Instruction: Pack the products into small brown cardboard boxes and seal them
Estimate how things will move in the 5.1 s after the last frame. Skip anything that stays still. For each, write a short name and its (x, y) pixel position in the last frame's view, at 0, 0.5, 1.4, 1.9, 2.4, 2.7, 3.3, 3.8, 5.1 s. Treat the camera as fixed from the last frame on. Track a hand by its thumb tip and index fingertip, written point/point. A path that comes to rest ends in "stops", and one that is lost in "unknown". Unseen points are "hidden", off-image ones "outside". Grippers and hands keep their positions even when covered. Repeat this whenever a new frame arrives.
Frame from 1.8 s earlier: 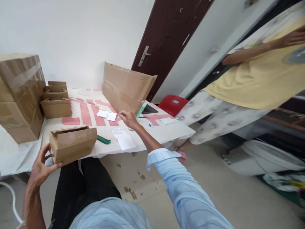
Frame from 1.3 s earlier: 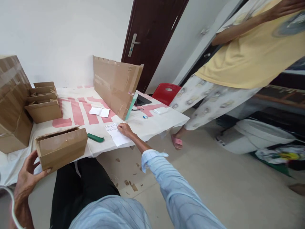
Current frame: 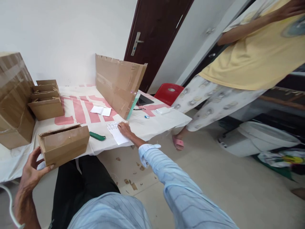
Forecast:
small brown cardboard box: (64, 144) (66, 146) (67, 146) (68, 146) (70, 148) (71, 148) (70, 150) (65, 156) (64, 157)
left hand: (54, 165)/(42, 146) (54, 164)/(43, 147) (55, 164)/(44, 146) (56, 165)/(44, 147) (61, 168)/(47, 151) (63, 168)/(51, 152) (58, 173)/(46, 157) (44, 165)/(43, 154) (47, 168)/(43, 154)
right hand: (119, 127)/(117, 129) (123, 127)/(120, 127) (119, 128)/(118, 130) (121, 128)/(119, 129) (123, 131)/(123, 132) (123, 133)/(124, 133) (117, 131)/(118, 131) (101, 138)/(102, 137) (58, 143)/(57, 138)

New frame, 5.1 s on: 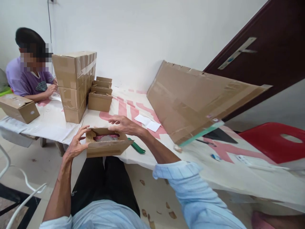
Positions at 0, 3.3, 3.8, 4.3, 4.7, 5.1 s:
small brown cardboard box: (107, 142) (104, 137) (102, 133) (105, 133) (102, 135) (100, 132)
left hand: (92, 144)/(92, 131) (93, 134)/(92, 124) (88, 130)/(92, 120) (93, 133)/(92, 121) (93, 139)/(90, 119) (90, 134)/(89, 117)
right hand: (108, 129)/(106, 124) (181, 143)/(177, 142) unknown

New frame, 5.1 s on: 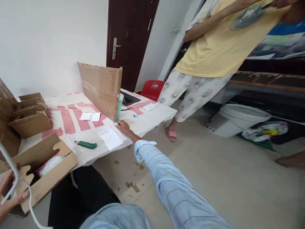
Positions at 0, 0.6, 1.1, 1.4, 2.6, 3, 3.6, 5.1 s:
small brown cardboard box: (42, 170) (41, 180) (43, 180) (42, 180) (47, 185) (49, 184) (51, 183) outside
pack of wet wipes: (49, 165) (49, 165) (49, 165) (49, 165) (57, 175) (56, 175) (58, 174) (22, 172)
left hand: (26, 185)/(15, 165) (33, 197)/(23, 172) (36, 197)/(24, 174) (34, 203)/(23, 175) (49, 208)/(25, 181) (51, 207)/(26, 181) (51, 206)/(28, 179) (20, 187)/(3, 155)
right hand: (115, 124)/(117, 121) (84, 140)/(84, 142) (63, 161)/(58, 150) (68, 147)/(62, 143) (68, 166)/(61, 169) (68, 168)/(61, 170) (71, 166)/(64, 167) (40, 151)/(45, 143)

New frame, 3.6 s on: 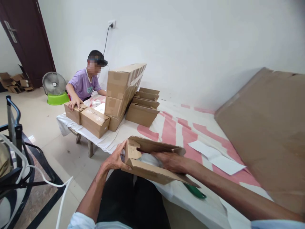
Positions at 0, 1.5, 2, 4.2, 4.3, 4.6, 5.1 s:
small brown cardboard box: (155, 163) (183, 129) stops
pack of wet wipes: (149, 159) (187, 146) (198, 166) (197, 147) (193, 148) (178, 150) (157, 150)
left hand: (132, 171)/(127, 138) (160, 150)/(150, 115) (172, 157)/(156, 132) (154, 125)/(157, 119) (153, 125)/(155, 121) (152, 130)/(152, 128) (141, 141)/(137, 133)
right hand: (161, 166)/(148, 157) (206, 141)/(192, 133) (219, 179)/(187, 157) (229, 164)/(203, 142) (223, 164)/(196, 143) (203, 160)/(180, 147) (181, 148)/(173, 140)

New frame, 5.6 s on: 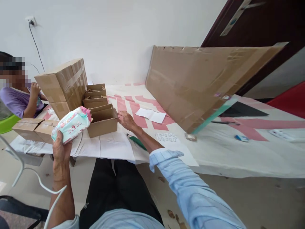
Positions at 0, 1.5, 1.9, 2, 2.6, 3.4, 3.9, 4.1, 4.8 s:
small brown cardboard box: (102, 121) (114, 125) (112, 124) (112, 125) (107, 113) (98, 109) (99, 101) (99, 99) (97, 101)
pack of wet wipes: (72, 125) (102, 109) (102, 111) (102, 110) (99, 105) hidden hidden hidden hidden
left hand: (59, 129)/(63, 121) (99, 113)/(95, 107) (99, 117)/(95, 110) (99, 116)/(96, 109) (90, 135)/(89, 137) (102, 118)/(101, 124) (103, 110)/(102, 114) (103, 106)/(102, 107) (112, 125)/(111, 119)
right hand: (115, 119)/(114, 114) (130, 144)/(125, 140) (130, 144)/(125, 139) (130, 144)/(125, 140) (121, 125)/(116, 122) (133, 137)/(130, 135) (135, 139)/(132, 135) (135, 139)/(132, 135) (135, 142)/(133, 140)

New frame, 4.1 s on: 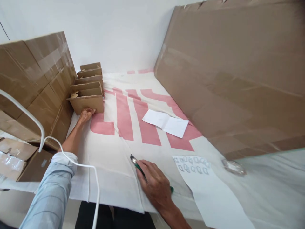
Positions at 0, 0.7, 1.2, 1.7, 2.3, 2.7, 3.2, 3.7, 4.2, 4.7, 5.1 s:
small taped brown cardboard box: (23, 162) (23, 162) (26, 167) (28, 161) (48, 163) (77, 175) (85, 181) (102, 184) (108, 180) (102, 193) (96, 197)
green utility knife: (148, 173) (147, 180) (147, 180) (145, 178) (145, 172) (142, 171) (156, 199) (156, 199) (156, 199) (156, 199) hidden
left hand: (94, 108)/(93, 109) (104, 144)/(103, 133) (18, 165)/(13, 157) (17, 165)/(11, 162) (25, 167)/(18, 158) (52, 187)/(46, 169) (59, 212)/(56, 162) outside/(62, 175) outside/(71, 181) outside/(78, 184) outside/(83, 187)
right hand: (139, 168)/(134, 161) (139, 172)/(135, 166) (137, 171)/(134, 165) (136, 170)/(133, 164) (139, 169)/(138, 162) (140, 170)/(137, 163) (121, 197)/(115, 173) (133, 184)/(126, 165) (144, 176)/(137, 169) outside/(94, 212) (82, 212)/(86, 205)

